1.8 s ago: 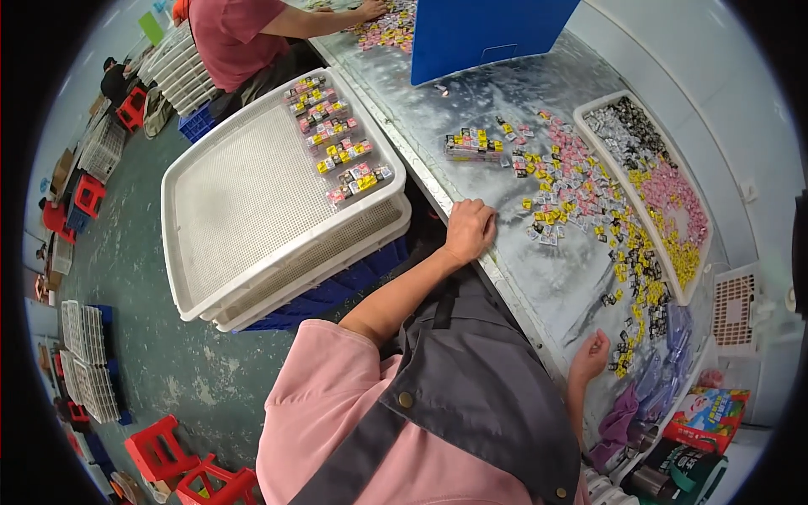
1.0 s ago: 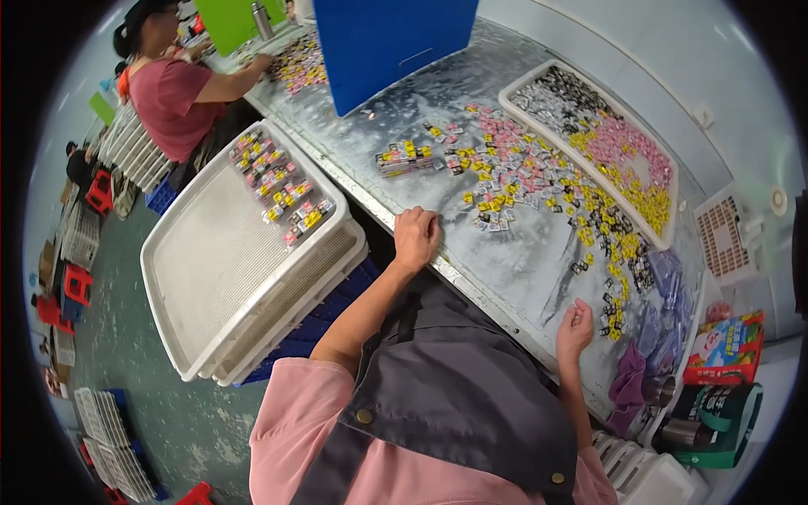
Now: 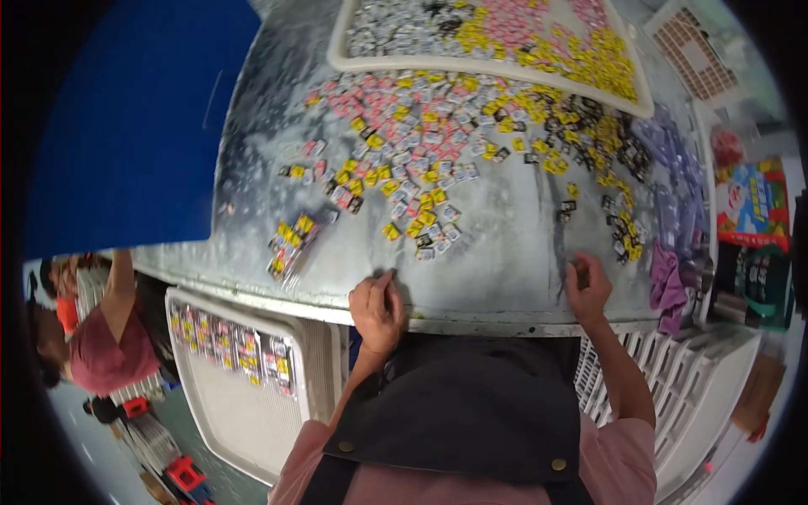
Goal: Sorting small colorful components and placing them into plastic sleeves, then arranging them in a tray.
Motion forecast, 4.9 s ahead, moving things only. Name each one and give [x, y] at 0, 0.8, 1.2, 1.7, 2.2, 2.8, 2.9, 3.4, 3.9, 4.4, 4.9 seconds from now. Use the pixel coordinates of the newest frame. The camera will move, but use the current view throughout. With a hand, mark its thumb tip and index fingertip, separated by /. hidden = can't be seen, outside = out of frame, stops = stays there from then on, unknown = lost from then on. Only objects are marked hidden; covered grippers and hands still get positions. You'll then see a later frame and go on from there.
stack of filled plastic sleeves: [294, 246] [294, 246] [294, 246] [294, 246] [294, 246] [301, 228] [305, 224] [301, 229] [306, 224] [309, 224] [323, 224]
left hand: [390, 285]/[392, 275] [387, 275]/[387, 267] [380, 277]/[380, 266] [381, 279]/[379, 266] [389, 282]/[384, 272] [306, 262]/[275, 244] [309, 262]/[275, 243] [283, 255]/[297, 266] [285, 250]/[295, 255] [289, 245]/[296, 251] [294, 245]/[303, 251]
right hand: [572, 265]/[579, 255] [569, 259]/[574, 249] [567, 264]/[569, 256] [559, 274]/[556, 267] [568, 259]/[567, 250] [343, 205]/[342, 189] [323, 208]/[328, 185] [306, 205]/[327, 196] [300, 204]/[329, 196] [307, 208]/[340, 193] [322, 213]/[344, 211]

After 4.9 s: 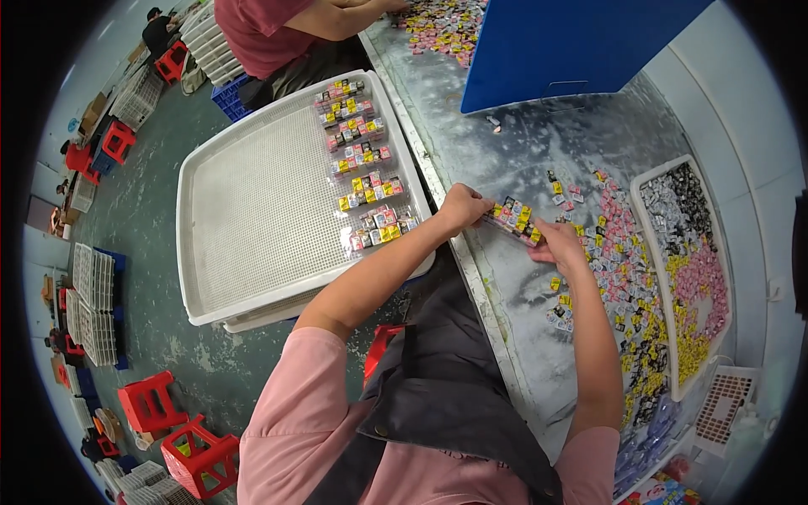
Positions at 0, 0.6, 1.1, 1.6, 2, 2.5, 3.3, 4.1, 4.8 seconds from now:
stack of filled plastic sleeves: [515, 220] [511, 199] [315, 138] [287, 155] [286, 150] [283, 151] [285, 118] stops
left hand: [494, 202]/[485, 210] [489, 184]/[482, 193] [291, 140]/[295, 146] [264, 156]/[270, 160] [273, 158]/[262, 163] [298, 175]/[285, 134] [298, 139]/[288, 108] [278, 148]/[255, 123] [261, 151]/[247, 123]
right hand: [534, 218]/[532, 233] [538, 208]/[535, 212] [346, 141]/[349, 141] [318, 157]/[330, 145] [313, 155]/[327, 142] [508, 180]/[511, 159] [543, 220]/[544, 201] [540, 220]/[540, 202] [527, 221]/[524, 202]

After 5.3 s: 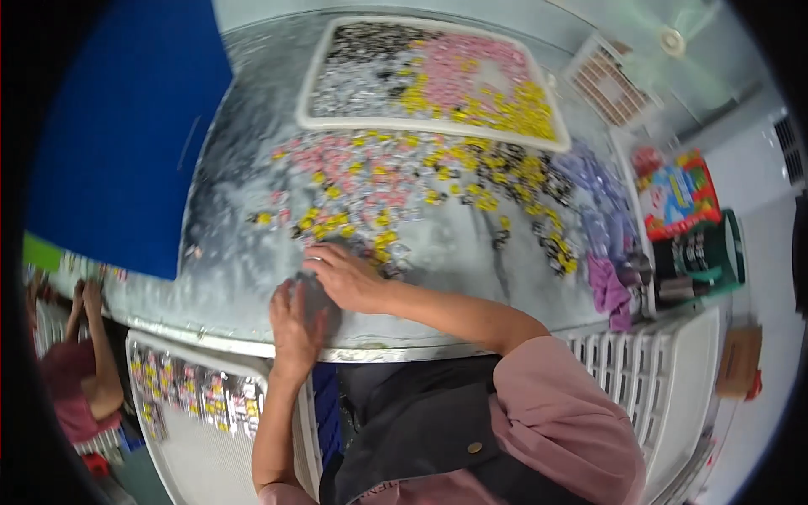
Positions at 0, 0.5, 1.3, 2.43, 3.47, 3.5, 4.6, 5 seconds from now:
empty clear plastic sleeve: hidden [594, 234] [589, 229] [543, 239] [446, 279] [445, 278] [454, 289] [475, 258]
left hand: [319, 313]/[300, 282] [349, 282]/[335, 262] [343, 280]/[333, 262] [394, 283]/[383, 257] [455, 284]/[434, 259] [456, 285]/[435, 259] [440, 280]/[443, 280] [467, 290]/[453, 267]
right hand: [327, 276]/[311, 261] [591, 252]/[601, 241] [587, 242]/[591, 241] [545, 254]/[548, 254] [462, 300]/[466, 298] [461, 301]/[466, 299] [485, 306]/[479, 297] [477, 298]/[472, 288]

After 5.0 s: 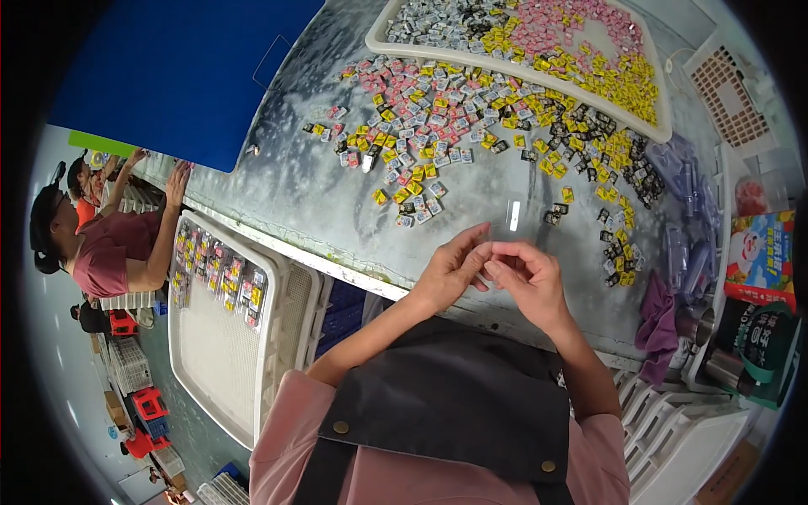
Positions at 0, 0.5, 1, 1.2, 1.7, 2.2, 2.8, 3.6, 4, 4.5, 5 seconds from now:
empty clear plastic sleeve: [513, 221] [503, 220] [507, 223] [506, 223] [507, 233] [469, 247] [475, 255] stops
left hand: [488, 252]/[487, 223] [487, 261]/[490, 238] [485, 257]/[494, 239] [484, 257]/[493, 240] [482, 248]/[486, 240] [453, 219]/[453, 221] [467, 281]/[460, 298] [493, 196]/[491, 160] [477, 197]/[474, 163] [460, 191]/[451, 163] [474, 187]/[469, 180]
right hand: [493, 264]/[492, 251] [493, 259]/[489, 254] [495, 257]/[487, 255] [493, 258]/[486, 256] [484, 256]/[490, 256] [710, 229]/[711, 229] [548, 217]/[560, 192] [514, 186]/[526, 166] [517, 197]/[515, 171] [507, 203]/[513, 178] [512, 201]/[526, 186]

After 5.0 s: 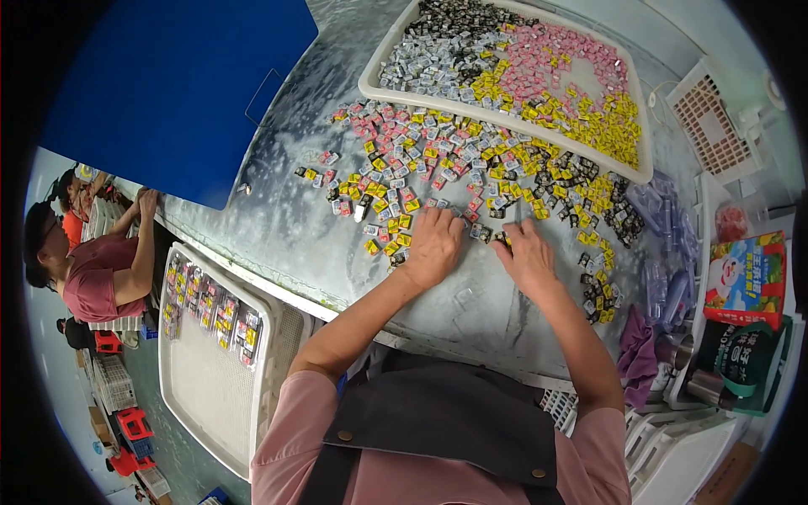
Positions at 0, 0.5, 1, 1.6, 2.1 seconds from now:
small white component: [476, 231] [476, 230] [491, 240] stops
small white component: [467, 232] [469, 230] [482, 238] stops
left hand: [459, 234]/[455, 229] [464, 241]/[472, 221] [473, 218]/[468, 207] [469, 253]/[470, 236] [470, 249]/[470, 231]
right hand: [496, 247]/[509, 232] [498, 250]/[498, 230] [512, 259]/[519, 231] [529, 230]/[532, 212] [551, 216]/[546, 201]

